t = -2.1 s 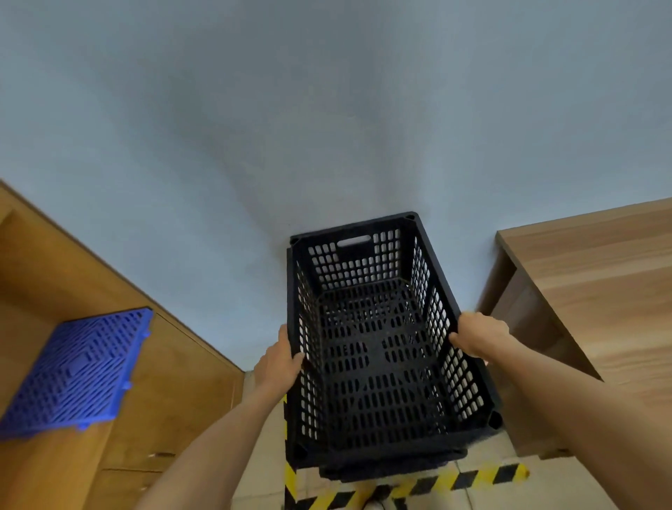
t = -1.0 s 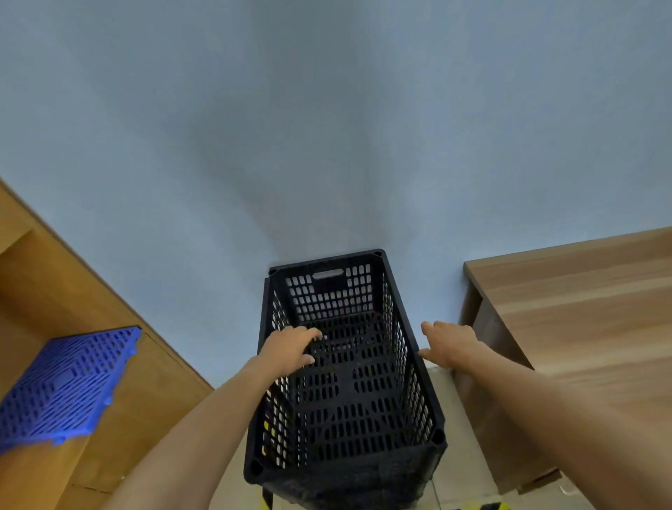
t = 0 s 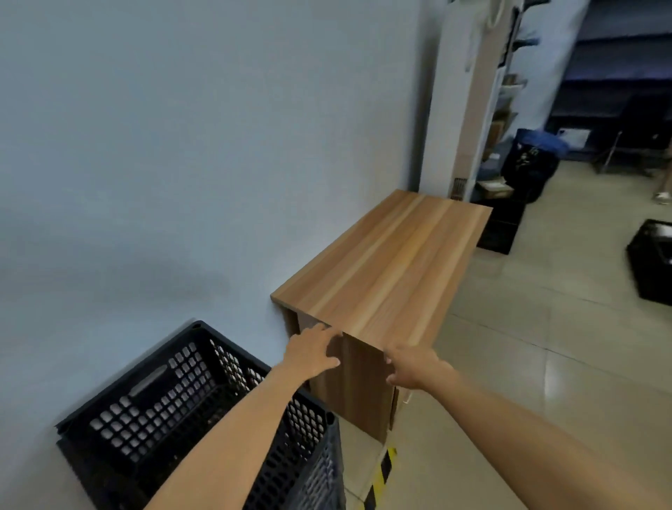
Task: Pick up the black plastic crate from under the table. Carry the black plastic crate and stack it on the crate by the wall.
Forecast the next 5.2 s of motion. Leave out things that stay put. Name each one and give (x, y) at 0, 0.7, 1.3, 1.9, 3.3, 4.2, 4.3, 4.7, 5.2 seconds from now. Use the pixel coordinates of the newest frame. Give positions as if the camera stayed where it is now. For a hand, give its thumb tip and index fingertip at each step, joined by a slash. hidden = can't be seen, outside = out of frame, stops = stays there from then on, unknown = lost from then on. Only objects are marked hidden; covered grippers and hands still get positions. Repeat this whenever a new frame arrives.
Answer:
left hand: (341, 359)/(342, 331) outside outside unknown
right hand: (387, 378)/(390, 360) outside unknown

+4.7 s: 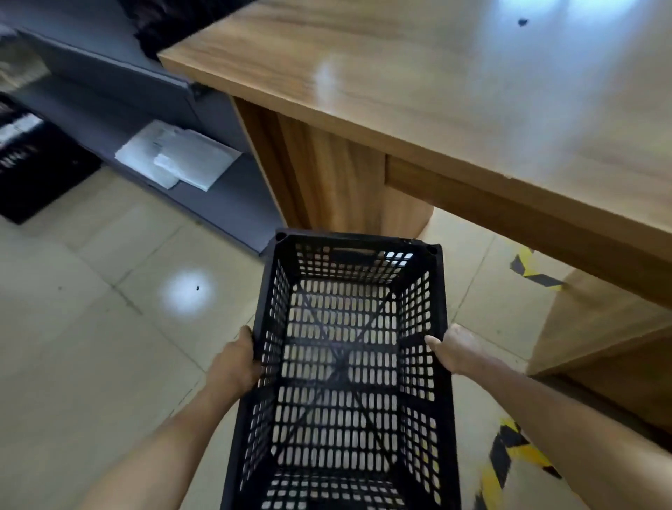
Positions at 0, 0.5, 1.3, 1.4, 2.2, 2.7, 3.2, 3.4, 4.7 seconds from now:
black plastic crate: (344, 373) outside hidden hidden hidden hidden hidden hidden hidden
left hand: (257, 360)/(249, 345) outside unknown
right hand: (427, 335)/(446, 341) (121, 235)/(164, 270) unknown

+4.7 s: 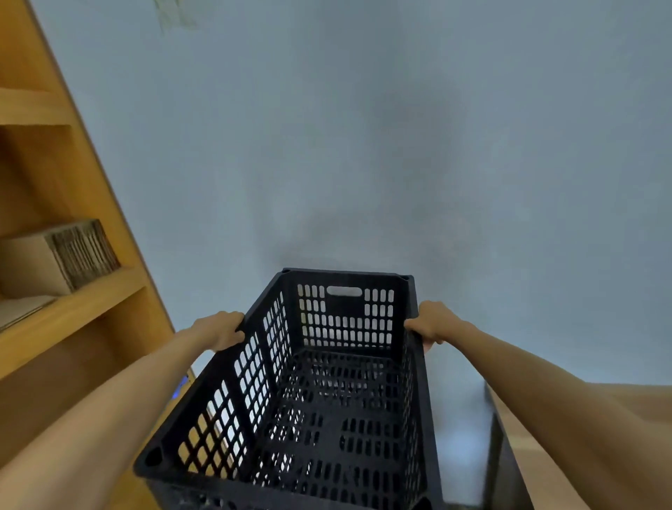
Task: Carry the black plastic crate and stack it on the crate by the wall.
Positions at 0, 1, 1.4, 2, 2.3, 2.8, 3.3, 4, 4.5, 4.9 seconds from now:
black plastic crate: (315, 394) (307, 391) (305, 403) (301, 404) (304, 409) (342, 414) (354, 402) (358, 394) (356, 395) (358, 404)
left hand: (240, 333)/(238, 329) (235, 339)/(233, 312) (214, 370)/(223, 331) (226, 367)/(220, 335) (237, 370)/(220, 344) (406, 347)/(374, 353) (390, 370)/(371, 381) (394, 374)/(376, 388) (394, 372)/(373, 390) (392, 392)/(372, 407)
right hand: (411, 322)/(423, 332) (377, 332)/(396, 302) (385, 365)/(395, 320) (383, 365)/(395, 323) (376, 357)/(393, 324) (419, 350)/(407, 320) (405, 332)/(384, 309) (407, 346)/(385, 326) (404, 347)/(383, 323) (410, 362)/(391, 335)

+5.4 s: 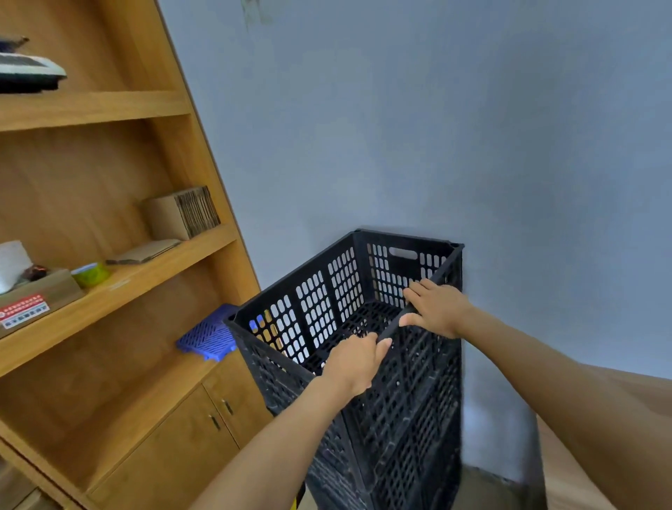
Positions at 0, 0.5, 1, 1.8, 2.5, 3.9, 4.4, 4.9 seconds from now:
black plastic crate: (383, 463) (382, 459) (432, 444) (440, 419) (435, 423) outside outside (368, 509)
black plastic crate: (357, 342) (354, 340) (384, 335) (391, 325) (383, 329) (358, 387) (366, 380) (359, 371)
black plastic crate: (410, 497) outside hidden hidden (456, 463) outside outside outside
left hand: (388, 339)/(372, 350) (388, 337)/(373, 350) (370, 330)/(370, 316) (376, 337)/(374, 328) (331, 361)/(346, 335) (281, 364)/(268, 389) (309, 352)/(299, 394) (296, 338)/(285, 379)
right hand: (401, 316)/(404, 289) (399, 319)/(405, 292) (412, 305)/(409, 294) (429, 291)/(439, 284) (415, 300)/(433, 293) (376, 374)/(429, 377) (383, 376)/(421, 366) (365, 370)/(413, 367)

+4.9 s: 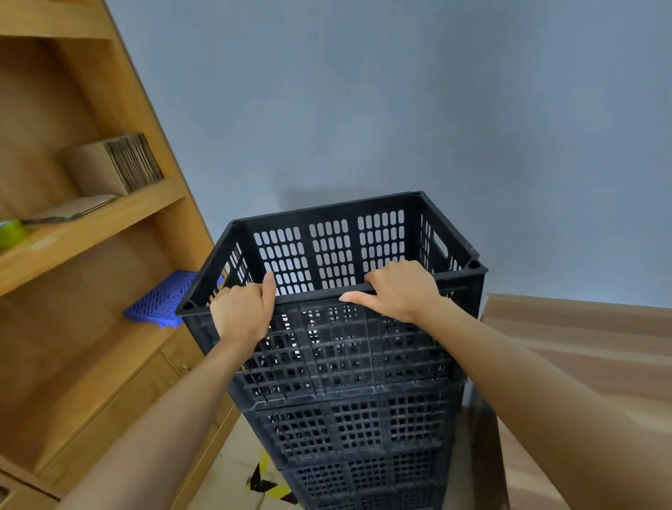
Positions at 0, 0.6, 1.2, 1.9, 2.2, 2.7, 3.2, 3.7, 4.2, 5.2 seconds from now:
black plastic crate: (352, 421) (280, 394) (268, 382) (316, 358) (330, 349) (323, 343) (290, 332) (272, 320) (267, 316) (274, 322)
black plastic crate: (336, 300) (290, 285) (286, 279) (320, 263) (329, 257) (325, 255) (303, 250) (287, 244) (287, 239) (292, 241)
black plastic crate: (365, 470) (279, 435) (262, 420) (311, 395) (324, 384) (318, 379) (281, 365) (263, 348) (256, 342) (264, 352)
black plastic crate: (376, 501) (273, 462) (256, 445) (305, 416) (320, 404) (311, 397) (270, 379) (252, 362) (244, 354) (252, 366)
left hand: (267, 273)/(259, 315) (233, 251)/(223, 282) (233, 246)/(222, 278) (271, 241)/(261, 272) (279, 238)/(275, 265) (282, 235)/(272, 268) (266, 230)/(256, 258) (258, 219)/(244, 241) (255, 217)/(244, 237) (256, 225)/(244, 246)
right hand: (343, 295)/(388, 291) (287, 293)/(328, 283) (281, 283)/(318, 272) (332, 263)/(361, 249) (345, 254)/(376, 244) (342, 255)/(373, 244) (318, 254)/(352, 245) (297, 245)/(328, 241) (293, 242)/(326, 237) (298, 246)/(330, 242)

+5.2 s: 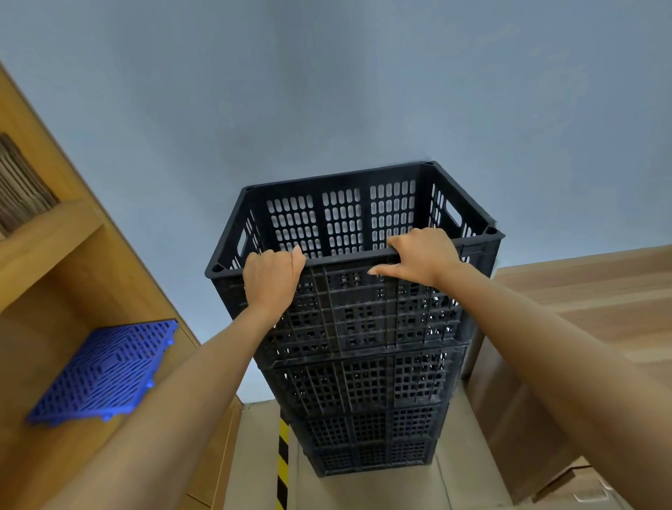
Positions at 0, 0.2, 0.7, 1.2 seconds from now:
black plastic crate: (370, 427) (371, 439) (379, 443) (383, 440)
black plastic crate: (373, 456) (375, 471) (384, 481) hidden
left hand: (292, 253)/(285, 286) (288, 267)/(283, 289) (297, 258)/(292, 269) (303, 246)/(295, 272)
right hand: (369, 271)/(406, 257) (371, 278)/(408, 264) (385, 264)/(398, 242) (367, 258)/(380, 244)

